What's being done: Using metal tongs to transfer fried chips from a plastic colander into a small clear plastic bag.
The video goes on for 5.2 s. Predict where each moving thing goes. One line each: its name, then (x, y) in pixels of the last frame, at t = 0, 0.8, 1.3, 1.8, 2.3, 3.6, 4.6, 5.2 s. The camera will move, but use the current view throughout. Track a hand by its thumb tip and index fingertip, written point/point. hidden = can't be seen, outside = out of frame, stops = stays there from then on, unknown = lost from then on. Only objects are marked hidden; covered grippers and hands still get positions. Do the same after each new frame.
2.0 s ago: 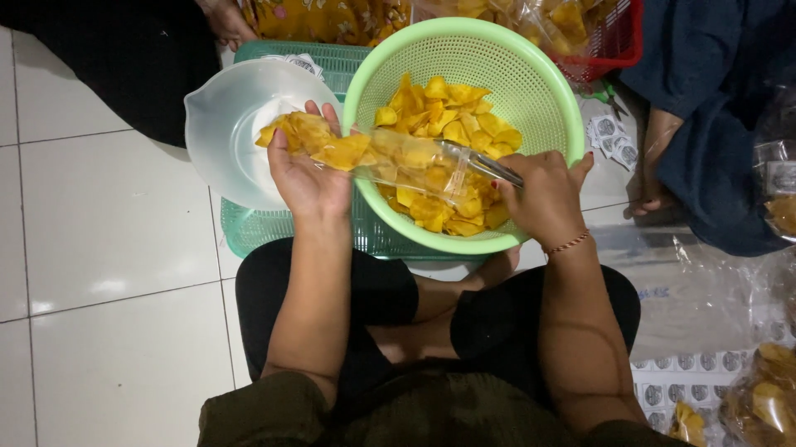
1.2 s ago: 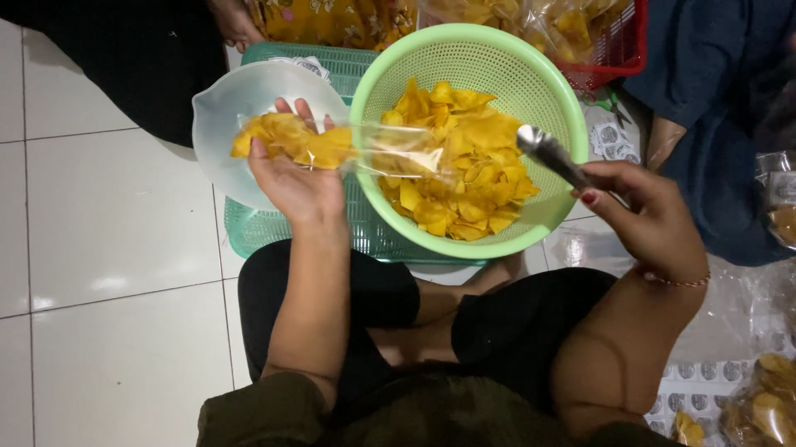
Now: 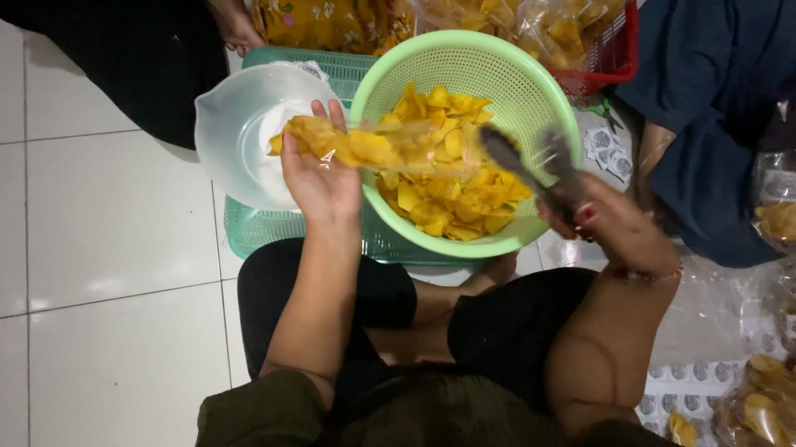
metal tongs: (545, 178) (635, 179) (758, 149) outside outside (634, 109) (585, 155) (582, 154)
small clear plastic bag of chips: (363, 148) (525, 190) (584, 153) (633, 110) (693, 172) hidden hidden hidden
small clear plastic bag: hidden hidden hidden hidden hidden (558, 119) (574, 111) (570, 119)
yellow fried chips: (368, 148) (507, 184) (565, 170) (605, 138) (683, 180) hidden hidden hidden
left hand: (285, 133)/(301, 118) (460, 157)/(492, 151) (499, 157)/(526, 153) (515, 137)/(550, 124) (539, 272)/(556, 241) (431, 281)/(422, 256) (402, 281)/(409, 296) unknown
right hand: (578, 210)/(545, 181) (551, 226)/(556, 179) (623, 181)/(623, 176) (667, 154)/(681, 145) (776, 162)/(781, 166) (596, 121)/(599, 136) (564, 174)/(565, 183) (569, 163)/(568, 168)

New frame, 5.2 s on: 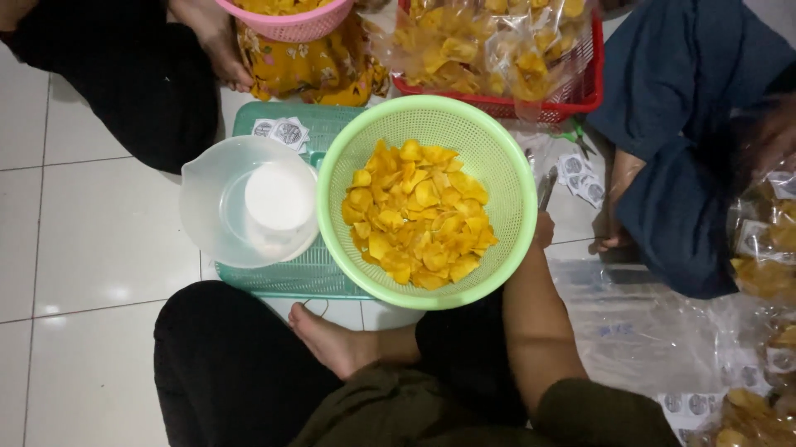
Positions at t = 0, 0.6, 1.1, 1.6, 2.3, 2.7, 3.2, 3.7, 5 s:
metal tongs: (546, 192) (703, 177) (482, 244) (436, 265) (494, 233) (467, 248) (502, 220) (473, 229) (440, 256)
small clear plastic bag: (535, 155) (603, 152) (428, 249) (380, 246) (374, 251) (362, 248) (403, 229) (393, 240) (388, 234)
right hand: (533, 201)/(533, 206) (624, 182)/(613, 197) (471, 292)/(469, 290) (451, 314)/(451, 311) (457, 293)/(453, 249) (442, 313)/(445, 299) (457, 262)/(454, 264) (429, 275)/(428, 274) (433, 274)/(423, 263)

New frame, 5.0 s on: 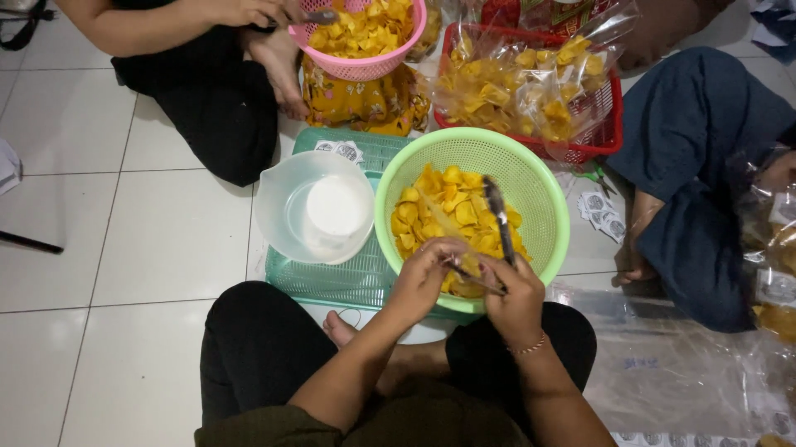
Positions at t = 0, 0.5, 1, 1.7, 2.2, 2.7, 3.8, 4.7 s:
metal tongs: (493, 252) (482, 250) (468, 252) (459, 262) (457, 261) (458, 263) (463, 275) (484, 256)
small clear plastic bag: (445, 230) (457, 237) (444, 243) (434, 232) (434, 231) (442, 242) (456, 251) (446, 227)
left hand: (449, 257)/(462, 253) (478, 293)/(470, 269) (460, 274)/(460, 270) (473, 278)/(469, 261) (472, 280)/(466, 268) (456, 265)/(456, 264) (454, 269)/(451, 267) (452, 271)/(445, 274)
right hand: (484, 268)/(476, 257) (472, 283)/(479, 293) (477, 292)/(465, 276) (467, 296)/(459, 280) (463, 294)/(460, 277) (466, 290)/(459, 272) (458, 286)/(461, 290) (469, 280)/(470, 272)

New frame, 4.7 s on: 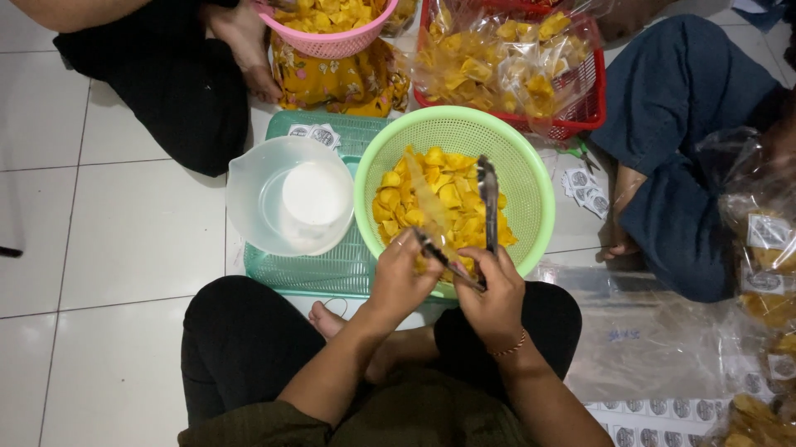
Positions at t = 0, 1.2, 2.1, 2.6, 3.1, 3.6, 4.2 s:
metal tongs: (471, 240) (500, 222) (527, 217) (494, 231) (492, 249) (436, 276) (457, 242)
small clear plastic bag: (432, 211) (436, 217) (438, 222) (436, 237) (441, 231) (407, 214) (405, 240)
left hand: (439, 256)/(433, 260) (462, 268)/(476, 253) (472, 282)/(470, 250) (425, 260)/(427, 215) (420, 249)/(426, 208) (423, 256)/(397, 203) (399, 240)/(374, 202)
right hand: (457, 265)/(458, 257) (482, 259)/(485, 245) (495, 254)/(500, 245) (459, 269)/(464, 269) (463, 251)/(487, 227) (442, 270)/(429, 261) (441, 264)/(447, 238)

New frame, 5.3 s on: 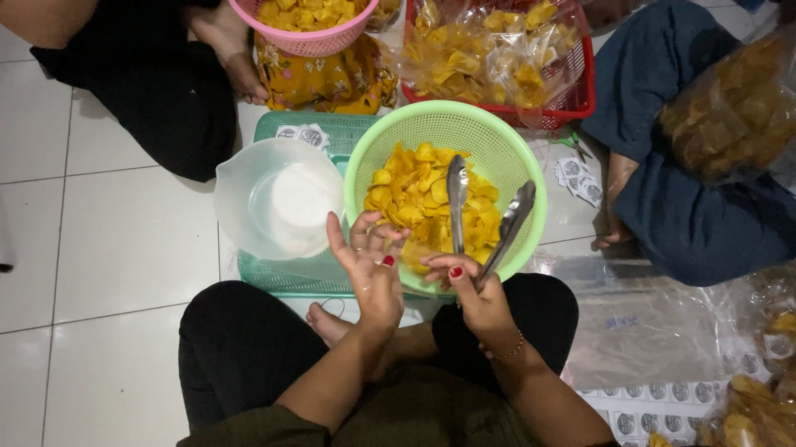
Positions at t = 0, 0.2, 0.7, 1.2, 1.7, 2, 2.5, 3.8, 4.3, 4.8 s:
metal tongs: (480, 233) (488, 233) (466, 253) (458, 258) (447, 255) (441, 257) (474, 173) (469, 184) (470, 239) (392, 257)
small clear plastic bag: (404, 248) (401, 248) (380, 250) (357, 240) (348, 230) (357, 232) (286, 203) (276, 205) (285, 209) (294, 219)
yellow fried chips: hidden hidden hidden hidden hidden hidden hidden (430, 160) (411, 223) (339, 233)
left hand: (392, 259)/(326, 214) (391, 258)/(321, 215) (410, 262)/(343, 213) (404, 263)/(347, 205) (403, 252)/(375, 201) (388, 244)/(368, 197) (313, 208)/(299, 185) (303, 213)/(287, 191) (294, 213)/(282, 186) (315, 220)/(305, 196)
right hand: (455, 266)/(431, 267) (467, 259)/(450, 270) (457, 282)/(422, 257) (450, 298)/(419, 259) (439, 297)/(410, 262) (434, 295)/(407, 259) (498, 215)/(499, 164) (474, 201)/(483, 194) (504, 269)/(486, 249) (420, 286)/(409, 265)

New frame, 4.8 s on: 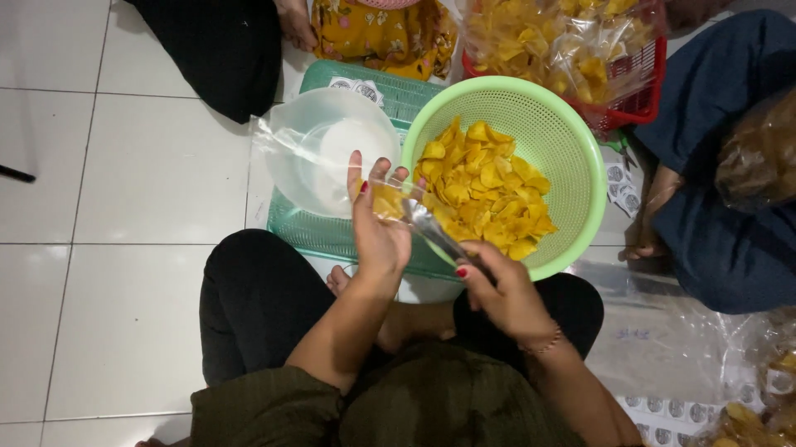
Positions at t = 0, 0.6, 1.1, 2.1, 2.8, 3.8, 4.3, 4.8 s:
metal tongs: (438, 236) (442, 229) (446, 222) (454, 227) (442, 236) (501, 236) (491, 183) (493, 141)
small clear plastic bag: (342, 178) (339, 167) (379, 166) (397, 179) (401, 204) (383, 201) (369, 191) (362, 189)
yellow fried chips: (387, 201) (388, 187) (397, 174) (410, 177) (393, 191) (350, 171) (331, 165) (325, 166)
left hand: (366, 183)/(355, 155) (392, 187)/(377, 153) (422, 206)/(422, 165) (348, 215)/(409, 186) (382, 200)/(376, 148) (330, 168)/(346, 146) (308, 161)/(321, 138) (305, 162)/(318, 140)
right hand: (462, 271)/(453, 247) (465, 263)/(455, 242) (472, 254)/(452, 238) (479, 259)/(460, 244) (466, 265)/(446, 252) (522, 265)/(511, 270) (509, 205)/(516, 180) (514, 155)/(510, 124)

